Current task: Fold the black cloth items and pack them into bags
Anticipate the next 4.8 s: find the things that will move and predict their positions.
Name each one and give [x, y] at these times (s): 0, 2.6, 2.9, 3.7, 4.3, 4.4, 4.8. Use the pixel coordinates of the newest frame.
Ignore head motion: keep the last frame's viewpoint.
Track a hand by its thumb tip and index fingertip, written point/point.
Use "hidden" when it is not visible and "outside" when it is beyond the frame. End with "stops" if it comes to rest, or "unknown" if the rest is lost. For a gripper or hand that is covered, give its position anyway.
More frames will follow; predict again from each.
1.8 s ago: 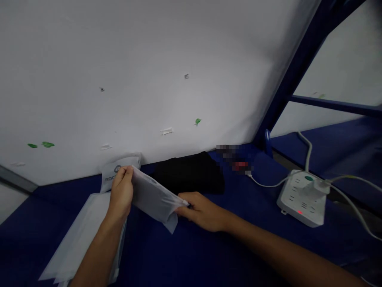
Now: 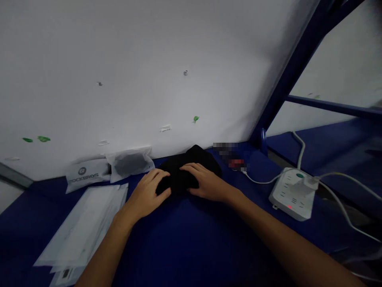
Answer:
black cloth sleeve with white logo: [178, 177] [189, 214] [186, 215] [184, 224] [180, 231] [179, 232] [172, 235]
left hand: [168, 188]/[171, 176] [160, 202]/[161, 193] [148, 211]/[153, 213] [216, 245]/[218, 214] [214, 243]/[215, 213] [215, 244]/[216, 214] [232, 284]/[222, 236]
right hand: [191, 187]/[179, 169] [206, 170]/[201, 171] [221, 194]/[213, 196] [210, 200]/[207, 184] [225, 208]/[220, 203] [226, 205]/[221, 200] [224, 201]/[217, 191]

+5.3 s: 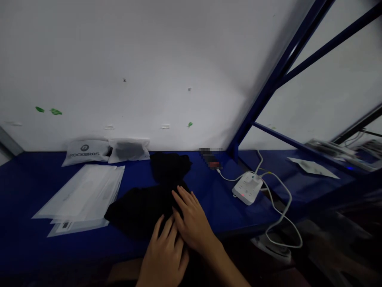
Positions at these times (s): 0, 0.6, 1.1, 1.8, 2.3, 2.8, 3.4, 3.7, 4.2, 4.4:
black cloth sleeve with white logo: [152, 209] [149, 206] [149, 206] [155, 204] [152, 207] [155, 210] [144, 204] [150, 208] [155, 191] [158, 178]
left hand: [189, 245]/[190, 227] [185, 232]/[183, 206] [182, 230]/[183, 210] [157, 234]/[161, 211] [153, 232]/[157, 205] [150, 231]/[153, 209] [132, 211]/[132, 204] [141, 205]/[139, 194] [146, 187]/[147, 184] [150, 172]/[151, 170]
right hand: [174, 209]/[171, 190] [184, 220]/[182, 191] [187, 197]/[188, 191] [178, 201]/[178, 187] [169, 209]/[162, 203] [167, 204]/[169, 193] [130, 248]/[123, 231] [160, 203]/[159, 195] [155, 180]/[158, 169] [156, 168]/[160, 158]

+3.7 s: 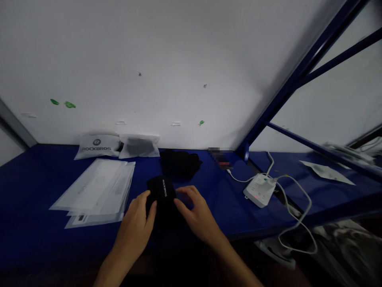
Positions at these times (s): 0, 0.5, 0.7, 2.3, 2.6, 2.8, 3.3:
black cloth sleeve with white logo: [164, 206] [168, 189] [170, 176] [172, 177] [173, 178] [182, 177] [179, 185]
frosted ROCKBROS zip bag: [93, 186] [93, 186] [93, 186] hidden [147, 166] [146, 167] [154, 175]
left hand: [155, 202]/[152, 191] [160, 184]/[160, 181] [163, 169]/[162, 168] unknown
right hand: [175, 201]/[173, 193] [169, 177]/[170, 167] [169, 166]/[171, 156] [169, 172]/[173, 155] [169, 172]/[172, 155] [178, 168]/[176, 154] [178, 180]/[170, 175]

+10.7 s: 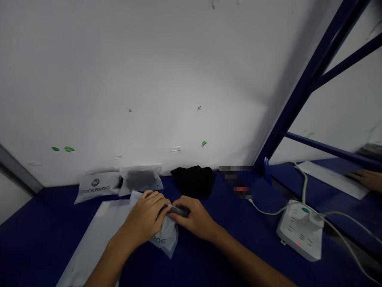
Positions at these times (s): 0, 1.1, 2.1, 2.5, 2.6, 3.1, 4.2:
frosted ROCKBROS zip bag: [160, 228] [167, 224] [172, 226] [171, 228] [171, 230] [173, 231] [166, 199]
left hand: [167, 205]/[172, 206] [168, 204]/[176, 208] [169, 205]/[174, 207] [168, 207]/[170, 205] [167, 208]/[168, 206] [168, 208]/[165, 212] [155, 200]/[154, 188]
right hand: [171, 215]/[172, 211] [175, 207]/[176, 212] [173, 212]/[178, 209] [175, 209]/[174, 208] [175, 210]/[173, 208] [177, 211]/[178, 212] [185, 189]/[182, 189]

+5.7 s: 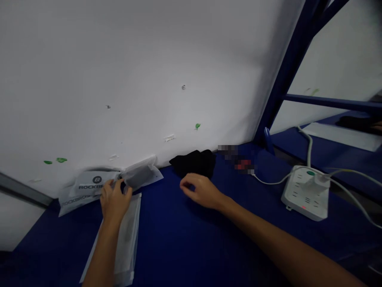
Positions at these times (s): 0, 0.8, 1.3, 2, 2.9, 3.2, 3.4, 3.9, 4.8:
black cloth sleeve with white logo: [194, 163] [188, 167] [162, 215] [166, 213] [171, 192] [176, 190] [175, 199] [173, 204] [170, 203]
left hand: [129, 185]/[123, 180] [161, 194]/[164, 187] [151, 187]/[154, 185] [149, 206]/[156, 194] [156, 205]/[156, 198] [151, 200]/[157, 198] [162, 221]/[169, 221] [161, 202]/[168, 197] [147, 201]/[146, 186]
right hand: [183, 187]/[181, 187] [195, 173]/[185, 169] [175, 206]/[168, 199] [187, 187]/[180, 186] [205, 165]/[198, 167] [208, 195]/[203, 184] [206, 197]/[200, 182] [205, 208]/[191, 193] [190, 186]/[190, 178]

